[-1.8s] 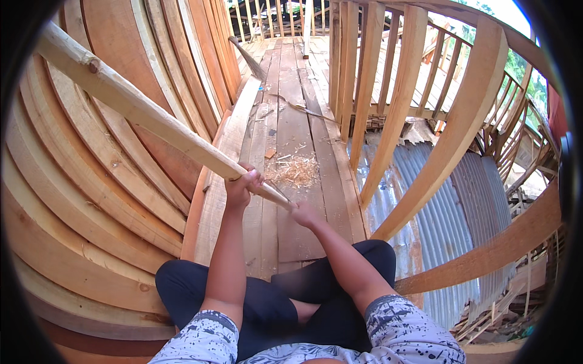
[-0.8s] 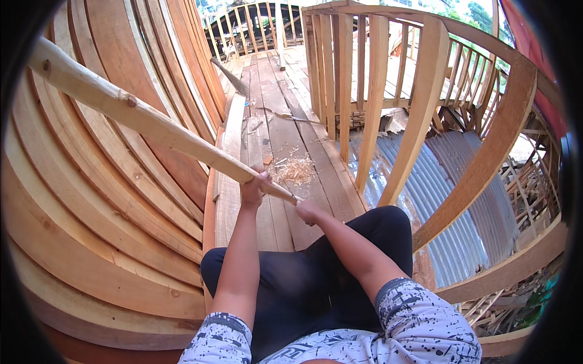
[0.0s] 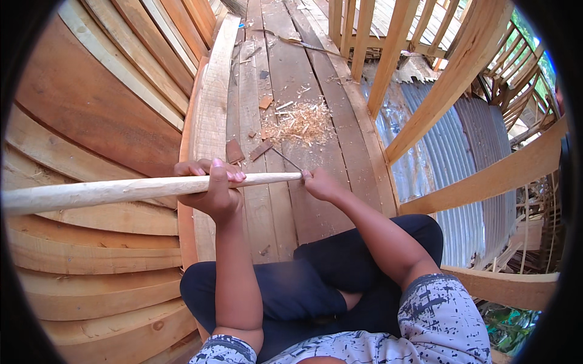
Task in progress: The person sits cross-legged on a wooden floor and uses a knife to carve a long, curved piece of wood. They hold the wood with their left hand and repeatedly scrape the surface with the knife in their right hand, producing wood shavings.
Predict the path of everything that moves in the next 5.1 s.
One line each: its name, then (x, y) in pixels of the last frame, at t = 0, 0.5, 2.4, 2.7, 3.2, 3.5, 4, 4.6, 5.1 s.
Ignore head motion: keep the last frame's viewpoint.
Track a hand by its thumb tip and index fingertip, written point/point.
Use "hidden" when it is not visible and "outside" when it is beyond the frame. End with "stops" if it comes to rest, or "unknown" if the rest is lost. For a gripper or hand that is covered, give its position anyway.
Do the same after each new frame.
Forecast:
long curved piece of pale wood: (159, 187) (169, 196) (175, 194) (175, 195) (180, 198) (183, 195) (183, 187) (174, 175) (174, 188)
small carving knife: (295, 166) (264, 172) (269, 170) (267, 173) (271, 173) (281, 169) (266, 171) (262, 169) (268, 168)
left hand: (217, 160)/(198, 172) (210, 167)/(192, 172) (202, 162)/(196, 177) (202, 163)/(195, 178) (210, 164)/(200, 178) (212, 163)/(203, 177) (214, 152)/(200, 162) (209, 166)/(192, 137) (208, 172)/(210, 178)
right hand: (297, 174)/(303, 186) (281, 176)/(292, 191) (279, 174)/(284, 179) (280, 176)/(286, 179) (284, 175)/(289, 178) (290, 174)/(293, 178) (277, 172)/(281, 177) stops

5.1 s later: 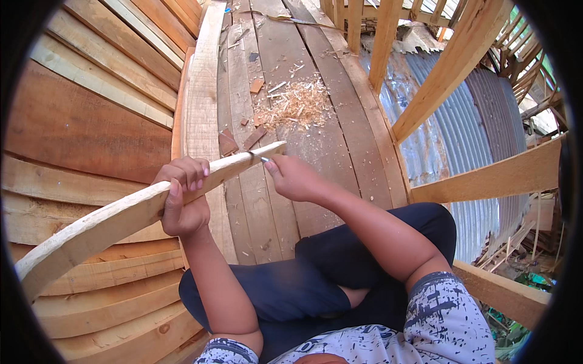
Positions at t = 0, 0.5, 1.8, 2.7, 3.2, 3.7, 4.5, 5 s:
long curved piece of pale wood: (144, 206) (151, 208) (153, 213) (152, 208) (157, 208) (156, 212) (154, 207) (159, 210)
small carving knife: (261, 158) (266, 156) (264, 158) (284, 150) (287, 149) (275, 155) (294, 147) (287, 149)
left hand: (175, 183)/(183, 187) (183, 184)/(189, 192) (189, 193)/(193, 198) (187, 189)/(194, 194) (190, 193)/(197, 198) stops
right hand: (267, 162)/(274, 171) (277, 159)/(284, 170) (279, 158)/(287, 167) (286, 153)/(295, 165) (286, 157)/(294, 164) (281, 157)/(288, 167) (294, 151)/(301, 159) (287, 153)/(293, 160)

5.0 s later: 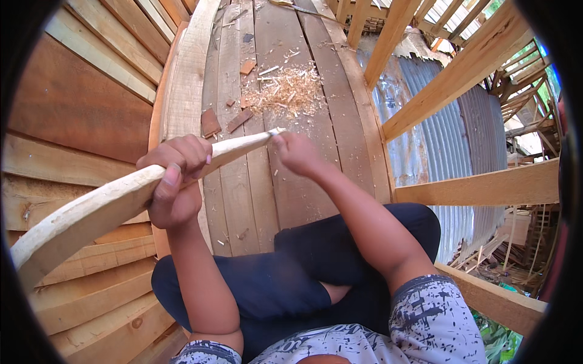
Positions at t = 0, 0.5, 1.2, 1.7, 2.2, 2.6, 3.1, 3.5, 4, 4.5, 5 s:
long curved piece of pale wood: (133, 192) (124, 189) (122, 181) (122, 182) (121, 184) (120, 183) (120, 186) (118, 182) (116, 185) (113, 179) (118, 185)
small carving knife: (272, 135) (263, 139) (284, 139) (287, 143) (288, 143) (284, 142) (268, 129) (272, 140) (249, 147) (277, 140) (274, 141)
left hand: (174, 175)/(179, 181) (166, 168)/(173, 176) (153, 160)/(162, 169) (150, 160)/(156, 170) (149, 163)/(155, 172) (147, 160)/(153, 169) (150, 162)/(155, 171) (142, 154)/(149, 167) (137, 148)/(145, 166) (136, 146)/(143, 164) (141, 150)/(150, 164)
right hand: (272, 139)/(277, 148) (271, 139)/(277, 147) (284, 148)/(292, 154) (290, 151)/(296, 153) (291, 149)/(298, 152) (289, 150)/(295, 153) (280, 142)/(286, 145) (274, 151)/(279, 153) (258, 152)/(265, 158) (276, 150)/(282, 154) (278, 149)/(285, 155)

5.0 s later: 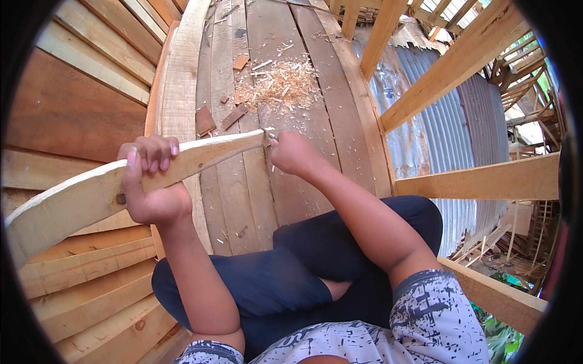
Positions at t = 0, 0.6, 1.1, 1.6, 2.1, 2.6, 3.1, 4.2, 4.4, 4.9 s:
small carving knife: (271, 135) (276, 136) (281, 128) (276, 129) (270, 126) (269, 127) (284, 138) (304, 92) (293, 96) (256, 142)
left hand: (129, 153)/(140, 166) (131, 158)/(142, 170) (133, 158)/(142, 172) (135, 161)/(144, 173) (138, 162)/(147, 174) unknown
right hand: (275, 143)/(282, 149) (283, 147)/(289, 145) (290, 139)/(293, 138) (285, 136)/(283, 145) (275, 129)/(283, 150) (275, 131)/(287, 150) (278, 125)/(288, 145) (296, 102)/(299, 110) (297, 113)/(295, 117) (263, 150)/(270, 150)

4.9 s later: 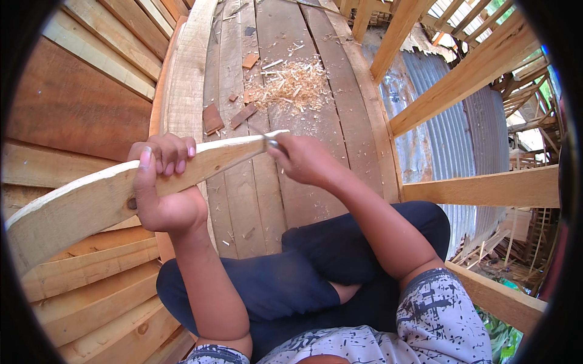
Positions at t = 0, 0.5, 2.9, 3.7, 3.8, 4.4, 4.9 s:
small carving knife: (271, 142) (288, 132) (301, 127) (307, 132) (308, 132) (297, 135) (289, 126)
right hand: (278, 151)/(283, 152) (292, 137)/(295, 147) (309, 138)/(313, 146) (313, 148)/(317, 149) (315, 148)/(318, 148) (305, 141)/(315, 155) (295, 134)/(310, 153)

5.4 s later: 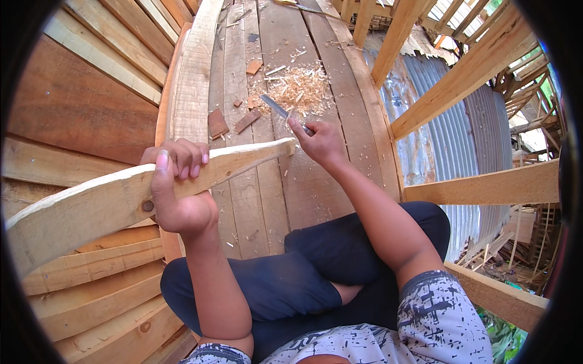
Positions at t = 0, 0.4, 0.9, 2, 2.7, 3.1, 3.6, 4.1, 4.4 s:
small carving knife: (287, 116) (309, 90) (307, 118) (286, 142) (296, 142) (295, 141) (300, 142) (290, 147) (291, 144)
left hand: (162, 158)/(172, 172) (162, 158)/(173, 175) (162, 156)/(172, 173) (157, 156)/(166, 173) (157, 153)/(166, 172) (159, 155)/(168, 171) (159, 155)/(169, 171) (162, 166)/(171, 172) (172, 183)/(179, 187)
right hand: (293, 124)/(310, 141) (310, 100)/(324, 118) (312, 127)/(314, 128) (287, 142)/(299, 156) (300, 145)/(311, 151) (297, 142)/(303, 151) (307, 142)/(307, 148) (297, 146)/(299, 153) (292, 137)/(303, 152)

